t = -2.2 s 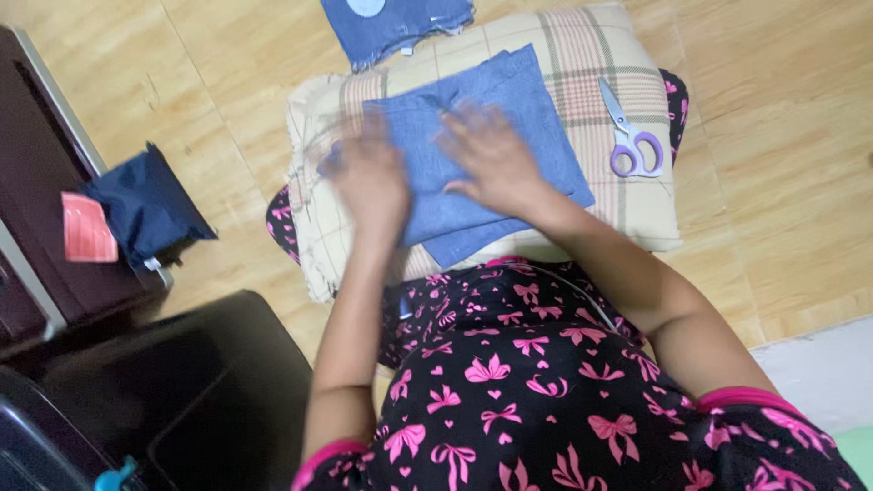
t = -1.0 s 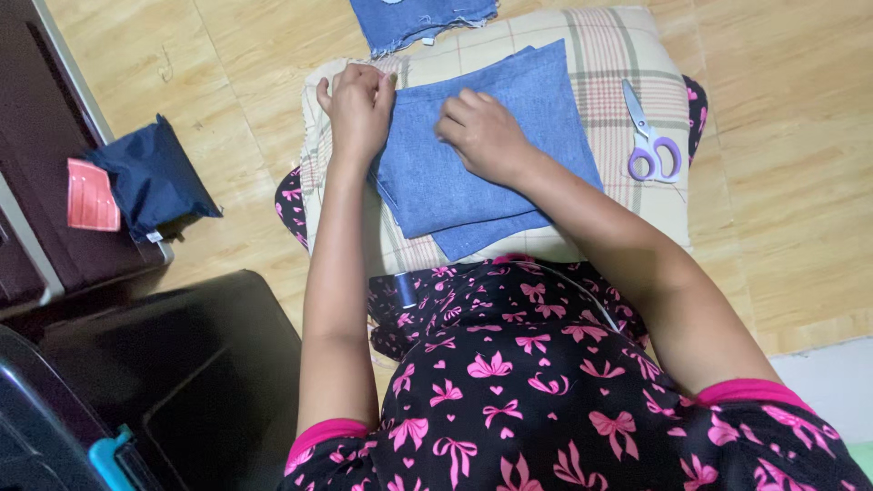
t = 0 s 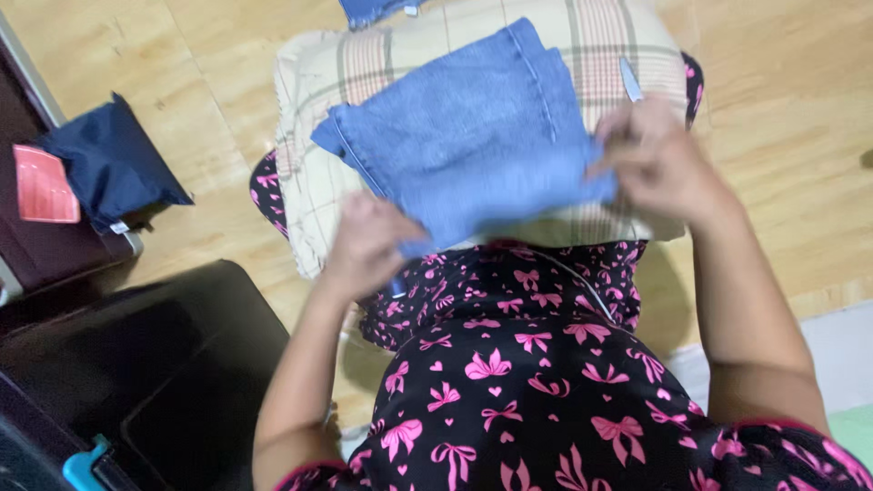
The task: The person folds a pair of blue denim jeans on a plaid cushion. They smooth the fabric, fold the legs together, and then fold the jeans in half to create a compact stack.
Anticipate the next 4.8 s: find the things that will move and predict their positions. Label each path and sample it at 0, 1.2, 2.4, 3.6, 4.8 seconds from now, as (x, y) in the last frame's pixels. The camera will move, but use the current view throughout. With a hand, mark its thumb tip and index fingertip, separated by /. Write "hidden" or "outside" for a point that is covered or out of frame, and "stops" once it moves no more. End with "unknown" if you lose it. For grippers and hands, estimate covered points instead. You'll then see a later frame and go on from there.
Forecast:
blue denim jeans: (461, 143) (459, 173) (474, 169) (468, 163) (473, 161)
left hand: (407, 244)/(414, 235) (427, 275)/(439, 278) (431, 274)/(426, 292) (436, 271)/(443, 270) (443, 237)/(459, 222)
right hand: (621, 171)/(595, 176) (527, 181)/(514, 160) (618, 89)/(617, 90) (502, 246)/(500, 241) (502, 241)/(495, 236)

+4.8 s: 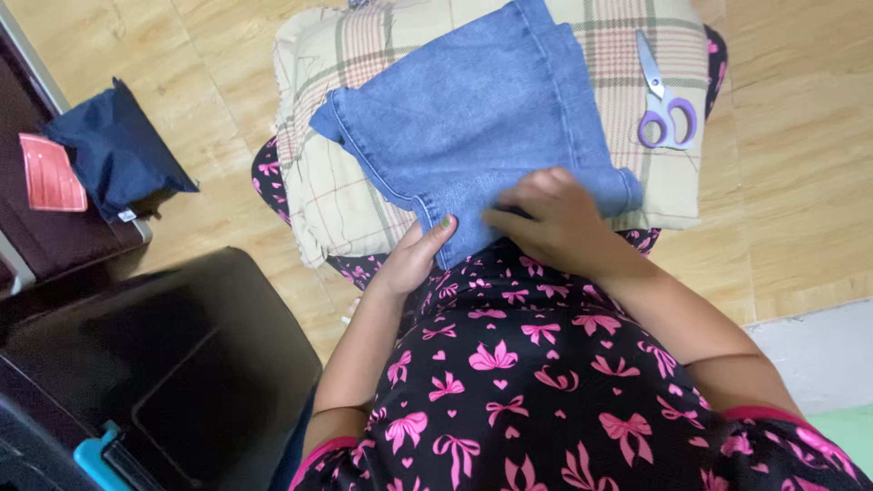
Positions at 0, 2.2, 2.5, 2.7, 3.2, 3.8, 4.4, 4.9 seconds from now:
blue denim jeans: (477, 136) (483, 120) (489, 116) (481, 113) stops
left hand: (447, 216)/(464, 201) (418, 110)/(420, 87) (402, 109)/(410, 90) (384, 101)/(379, 80) (430, 122)/(415, 84) (410, 172)/(399, 157) (426, 179)/(422, 179) (450, 182)/(452, 178)
right hand: (507, 221)/(500, 216) (453, 71)/(449, 55) outside (593, 56)/(593, 70) (540, 89)/(563, 37) (650, 100)/(649, 87) (622, 128)/(614, 112) (673, 106)/(671, 108)

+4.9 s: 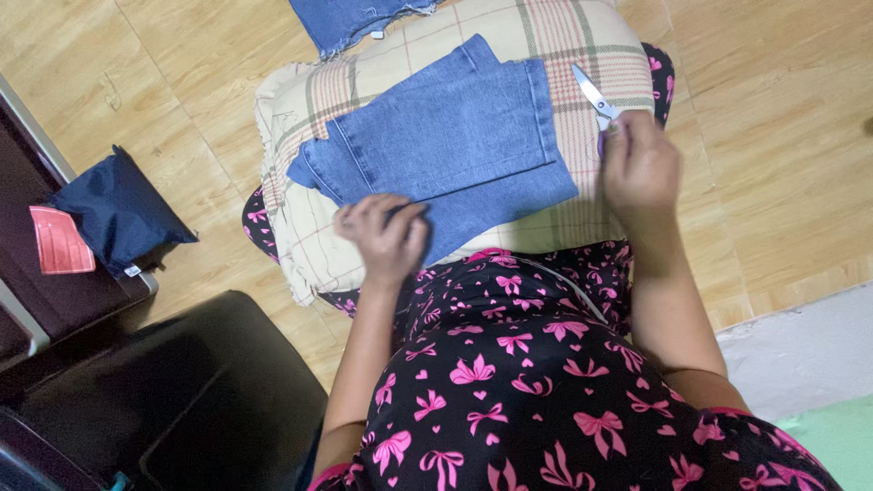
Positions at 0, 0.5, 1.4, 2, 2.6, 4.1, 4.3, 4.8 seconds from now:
blue denim jeans: (443, 147) (443, 147) (431, 175) (457, 213) (568, 120) (605, 87) (606, 100) (605, 93)
left hand: (422, 213)/(424, 209) (519, 212)/(527, 192) (301, 192)/(303, 192) (459, 198)/(429, 138) (290, 34)/(207, 12) (376, 171)/(405, 149) (392, 164)/(392, 156) (414, 146)/(414, 129)
right hand: (619, 122)/(618, 124) (612, 137)/(624, 108) (542, 268)/(504, 240) (533, 179)/(540, 140) (733, 48)/(723, 29) (755, 82)/(730, 38) (767, 89)/(739, 39) (766, 78)/(736, 26)

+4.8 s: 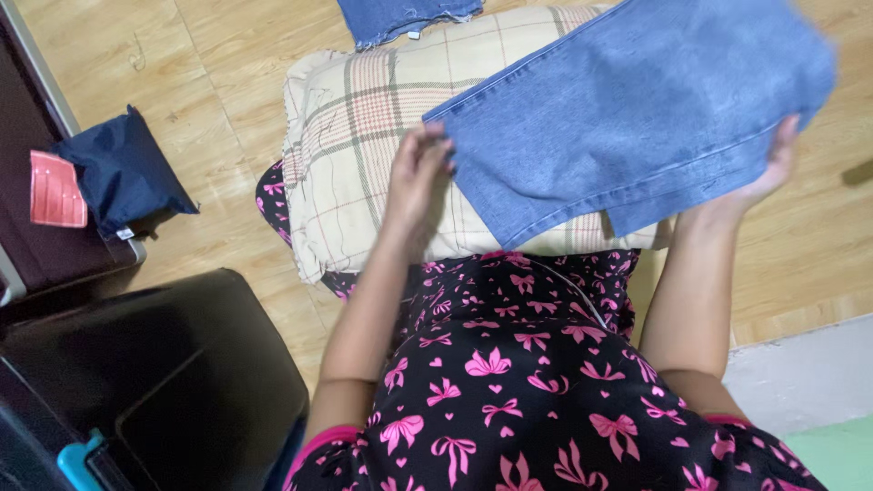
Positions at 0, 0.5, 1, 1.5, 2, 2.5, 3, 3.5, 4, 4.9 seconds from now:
blue denim jeans: (634, 123) (571, 137) (513, 150) (500, 150) (511, 144) (498, 157) (473, 171) (463, 173) (468, 172) (477, 165)
left hand: (446, 146)/(447, 130) (359, 91)/(427, 61) (420, 202)/(354, 155) (415, 185)/(397, 127) (462, 213)/(471, 162) (376, 248)/(356, 205) (340, 281)/(321, 249) (233, 277)/(259, 257) (258, 276)/(270, 266) (284, 287)/(316, 282)

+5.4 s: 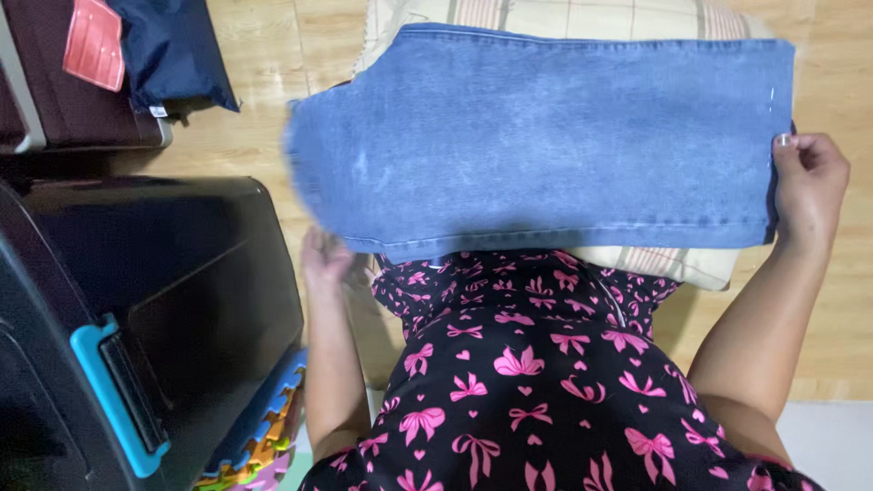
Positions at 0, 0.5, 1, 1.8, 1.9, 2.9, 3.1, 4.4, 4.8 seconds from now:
blue denim jeans: (532, 143) (532, 157) (518, 162) (531, 141) (530, 141) (545, 150) (539, 152) (556, 148) (563, 151)
left hand: (306, 225)/(327, 217) (323, 249)/(345, 247) (273, 230)/(287, 206) (281, 192)/(299, 164) (278, 189)/(298, 161) (338, 91)/(321, 64) (436, 24)/(435, 9) outside (619, 171)/(627, 103)
right hand: (780, 146)/(779, 152) (775, 148)/(786, 146) (763, 149)/(767, 136) (777, 180)/(773, 173) (779, 176)/(772, 172) (779, 86)/(790, 71) (779, 88)/(799, 64) (808, 88)/(832, 72) (685, 165)/(747, 128)

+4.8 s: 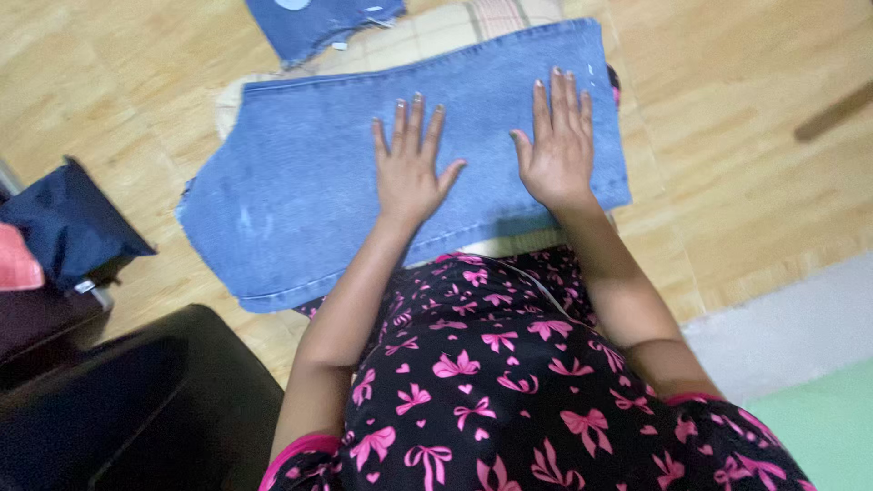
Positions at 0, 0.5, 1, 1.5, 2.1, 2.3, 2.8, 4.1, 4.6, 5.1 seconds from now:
blue denim jeans: (409, 166) (415, 169) (339, 181) (336, 185) (347, 180) (348, 179) (331, 170) (315, 184) (315, 184) (329, 179)
left hand: (465, 161)/(438, 104) (459, 154)/(441, 109) (371, 158)/(377, 134) (399, 211)/(377, 184) (346, 111)/(348, 107) (351, 96)/(347, 87) (373, 186)/(344, 152) (345, 221)/(293, 188) (356, 220)/(288, 192) (392, 236)/(376, 224)
right hand: (515, 132)/(543, 80) (599, 157)/(598, 117) (400, 218)/(380, 190) (414, 191)/(424, 130) (403, 129)/(423, 62) (400, 118)/(423, 53) (407, 116)/(405, 71) (353, 208)/(343, 198) (361, 195)/(348, 187) (376, 104)/(346, 101)

